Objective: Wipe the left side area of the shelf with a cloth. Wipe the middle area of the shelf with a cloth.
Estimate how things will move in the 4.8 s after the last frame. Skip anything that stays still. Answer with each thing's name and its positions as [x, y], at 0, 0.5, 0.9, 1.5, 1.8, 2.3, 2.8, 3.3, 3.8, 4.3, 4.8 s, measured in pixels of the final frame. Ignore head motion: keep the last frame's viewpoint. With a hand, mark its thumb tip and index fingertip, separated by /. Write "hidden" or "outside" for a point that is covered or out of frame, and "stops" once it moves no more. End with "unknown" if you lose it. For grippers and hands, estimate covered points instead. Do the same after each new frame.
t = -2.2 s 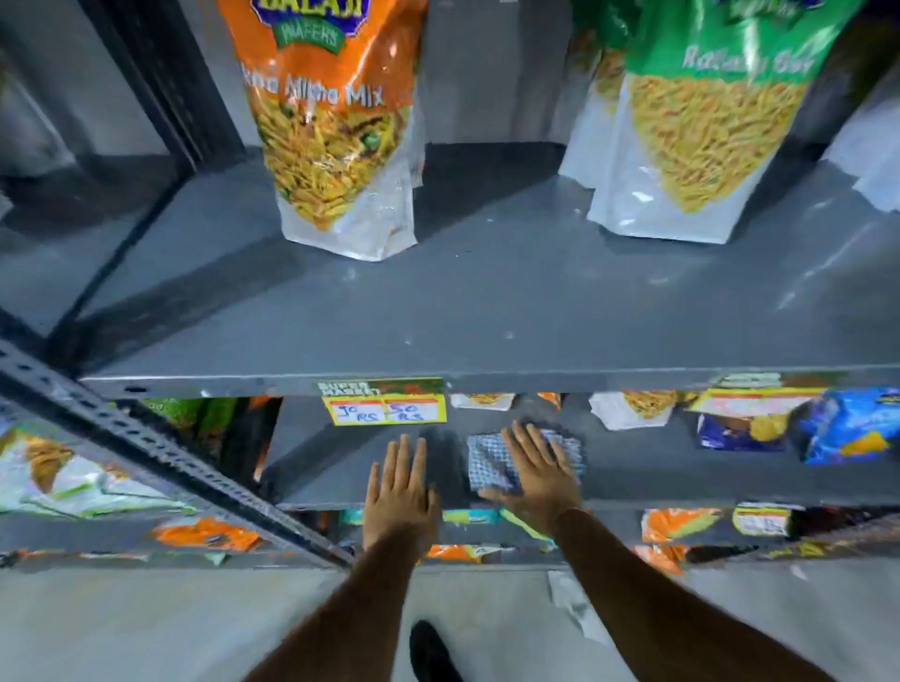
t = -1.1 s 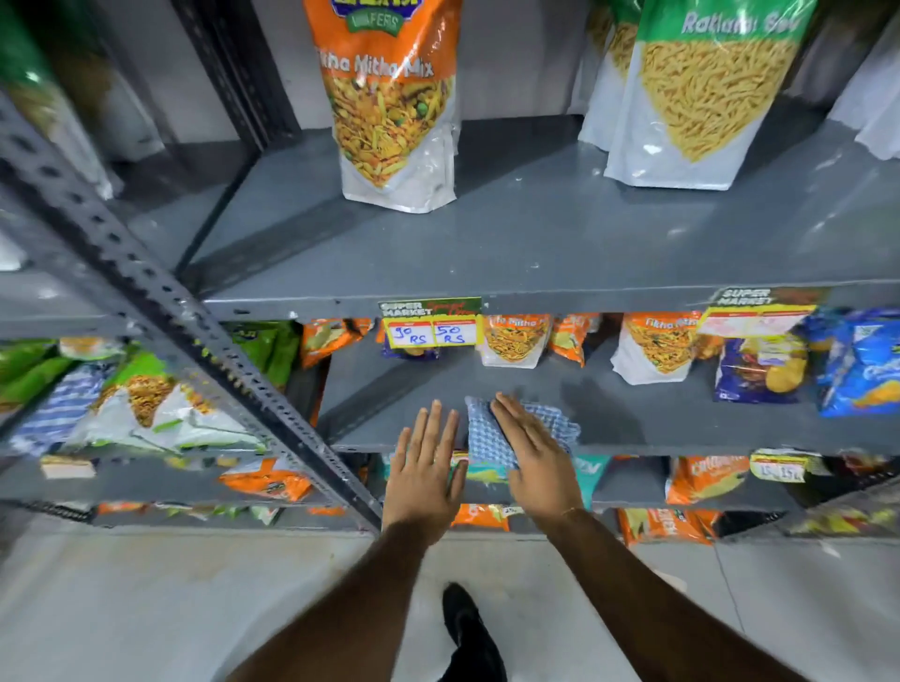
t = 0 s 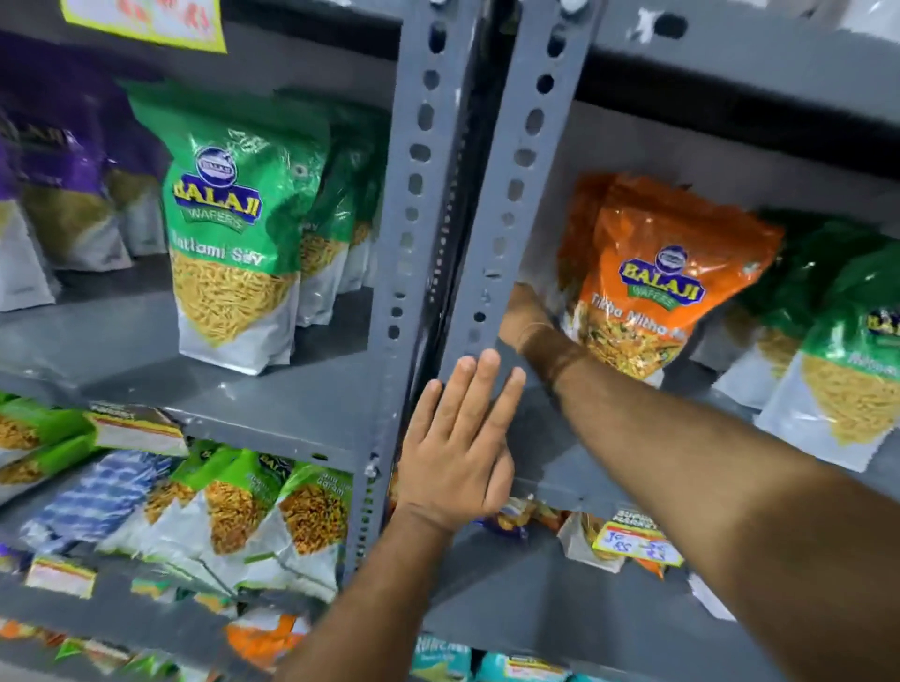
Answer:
blue checkered cloth: [585, 441] [541, 398] [513, 371] [495, 356] [536, 429] [510, 391] [574, 370] [586, 487] [772, 394] [688, 325] [670, 362]
left hand: [496, 433]/[508, 365] [495, 431]/[509, 368] [496, 431]/[507, 365] [501, 431]/[505, 367] [511, 435]/[501, 367] [510, 435]/[500, 366] [509, 433]/[503, 364] [515, 439]/[500, 365] [597, 455]/[597, 383] [582, 447]/[553, 407] [584, 440]/[562, 406]

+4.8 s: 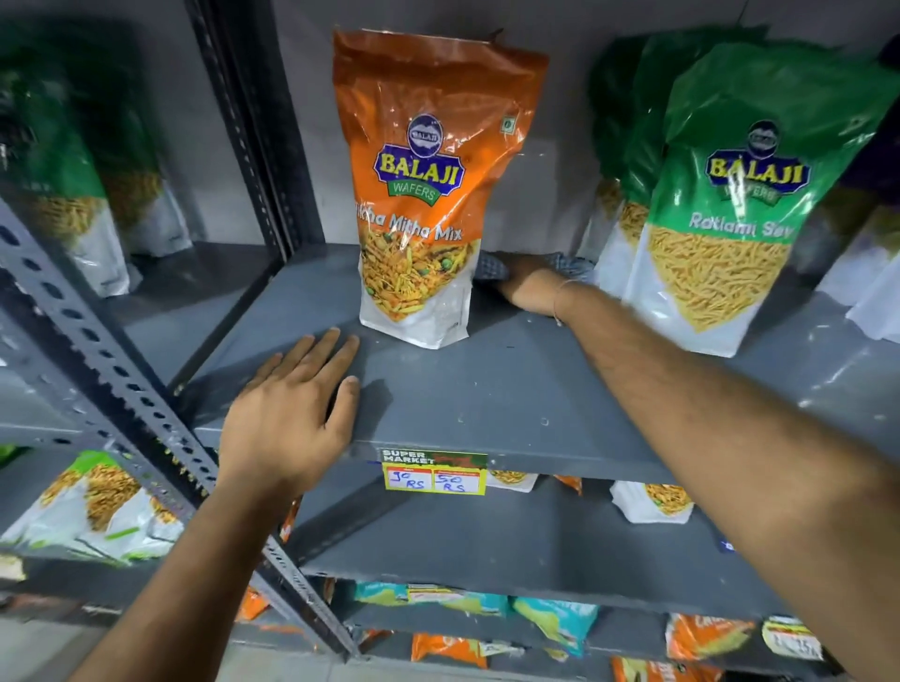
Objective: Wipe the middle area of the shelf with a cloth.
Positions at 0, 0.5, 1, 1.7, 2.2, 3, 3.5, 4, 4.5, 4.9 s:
blue checkered cloth: [523, 266] [543, 368] [537, 298] [568, 334] [522, 320] [488, 360] [468, 438] [512, 329] [477, 414] [606, 366]
left hand: [347, 379]/[348, 343] [337, 384]/[343, 348] [338, 386]/[341, 349] [335, 388]/[340, 352] [334, 388]/[340, 351] [323, 381]/[342, 348] [336, 385]/[368, 350] [334, 385]/[369, 352] [326, 381]/[361, 349] [415, 385]/[421, 358]
right hand: [489, 278]/[480, 271] [515, 396]/[471, 344] [523, 314]/[516, 299] [543, 344]/[540, 308] [530, 341]/[512, 306] [499, 389]/[473, 343] [466, 469]/[408, 402] [483, 350]/[460, 315] [474, 434]/[439, 381] [618, 388]/[596, 343]

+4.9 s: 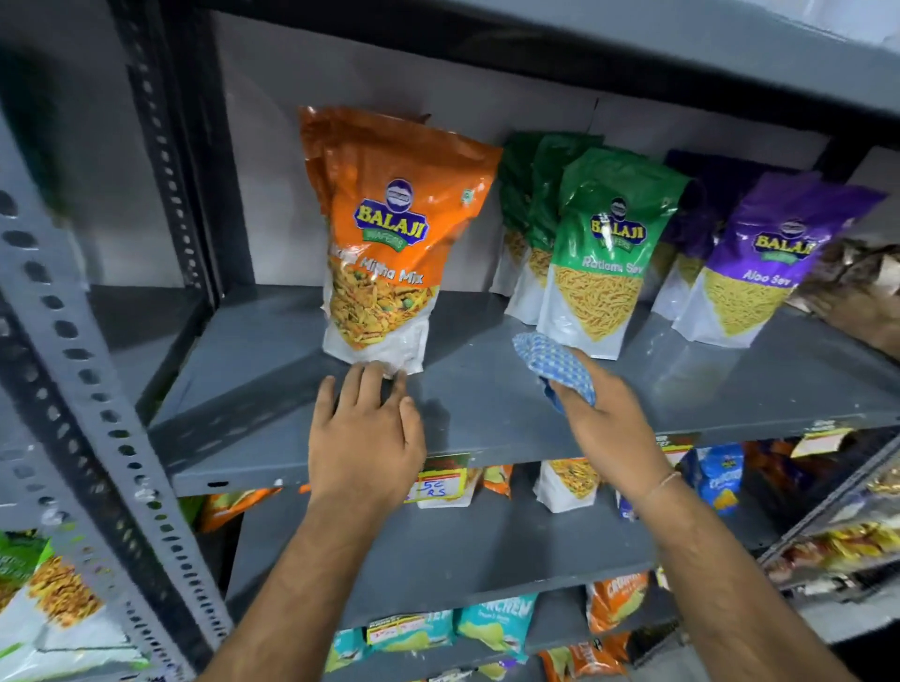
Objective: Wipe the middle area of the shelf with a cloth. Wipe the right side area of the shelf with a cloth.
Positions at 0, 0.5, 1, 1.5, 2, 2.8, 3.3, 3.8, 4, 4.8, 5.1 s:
blue checkered cloth: [555, 366] [735, 300] [642, 287] [612, 297] [675, 360] [690, 339] [667, 405] [668, 401] [625, 397] [640, 422] [622, 383]
left hand: [403, 401]/[394, 381] [574, 366]/[545, 337] [571, 392]/[533, 359] [554, 396]/[526, 365] [555, 397]/[526, 365] [553, 399]/[521, 373] [557, 397]/[525, 367] [534, 391]/[516, 356] [533, 388]/[509, 356] [520, 386]/[500, 353] [521, 388]/[501, 355]
right hand: [566, 380]/[546, 350] [736, 312]/[716, 299] [647, 299]/[634, 289] [614, 304]/[596, 294] [669, 370]/[639, 342] [695, 357]/[672, 335] [662, 413]/[635, 375] [635, 419]/[602, 381] [630, 400]/[601, 361] [667, 428]/[623, 394] [603, 397]/[569, 364]

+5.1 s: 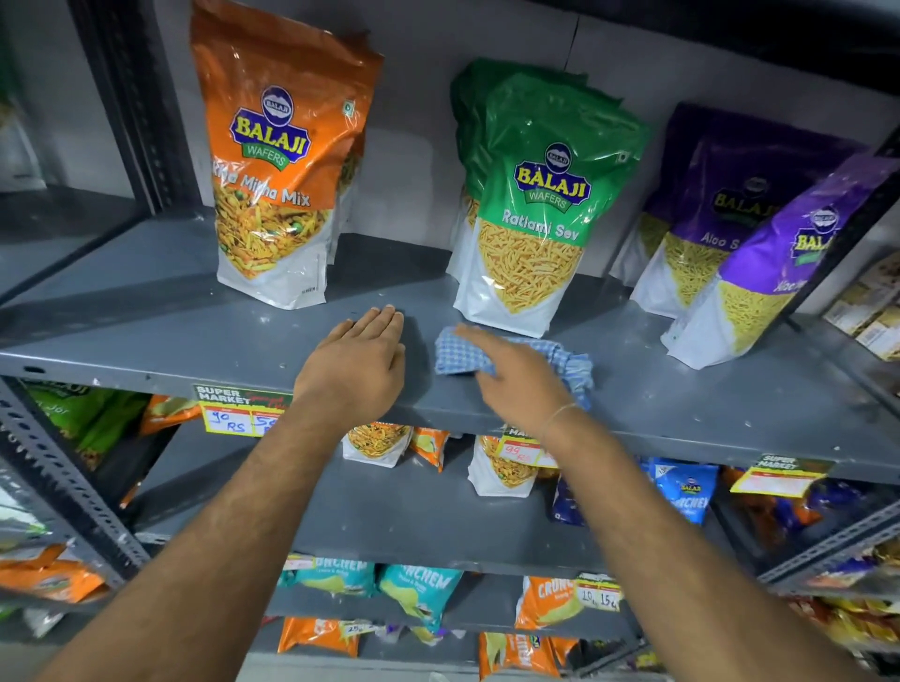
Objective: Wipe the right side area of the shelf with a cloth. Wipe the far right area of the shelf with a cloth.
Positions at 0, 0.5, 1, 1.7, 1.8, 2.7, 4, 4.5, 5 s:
blue checkered cloth: [513, 360] [542, 467] [815, 376] [761, 337] [813, 311] [764, 306] [857, 405] [821, 369] [860, 410]
left hand: [396, 344]/[394, 307] [400, 345]/[402, 308] [624, 390]/[613, 342] [724, 398]/[658, 353] [719, 391]/[661, 350] [698, 383]/[666, 338] [696, 387]/[655, 343] [691, 387]/[650, 349] [682, 382]/[653, 350]
right hand: [487, 371]/[459, 328] [573, 501]/[525, 434] [825, 407]/[806, 355] [787, 352]/[760, 324] [822, 325]/[799, 312] [752, 314]/[731, 302] [841, 402]/[813, 384] [801, 368]/[792, 342] [869, 434]/[853, 384]

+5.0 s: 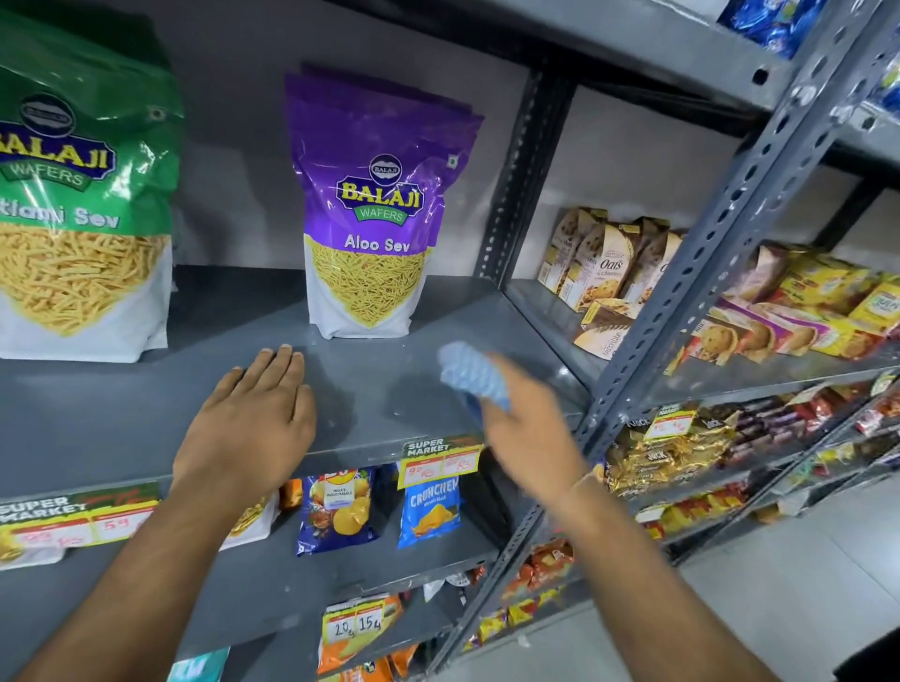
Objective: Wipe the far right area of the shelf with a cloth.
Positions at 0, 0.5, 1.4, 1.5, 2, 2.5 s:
blue checkered cloth: [474, 377] [458, 374] [349, 425] [300, 476] [260, 577] [23, 635]
left hand: [300, 385]/[296, 350] [242, 381]/[238, 342] [235, 376]/[238, 344] [235, 374]/[242, 343] [118, 497]/[151, 433] outside
right hand: [484, 401]/[464, 352] [424, 388]/[407, 348] [319, 453]/[274, 397] [293, 507]/[226, 453] [250, 576]/[207, 583] [37, 659]/outside

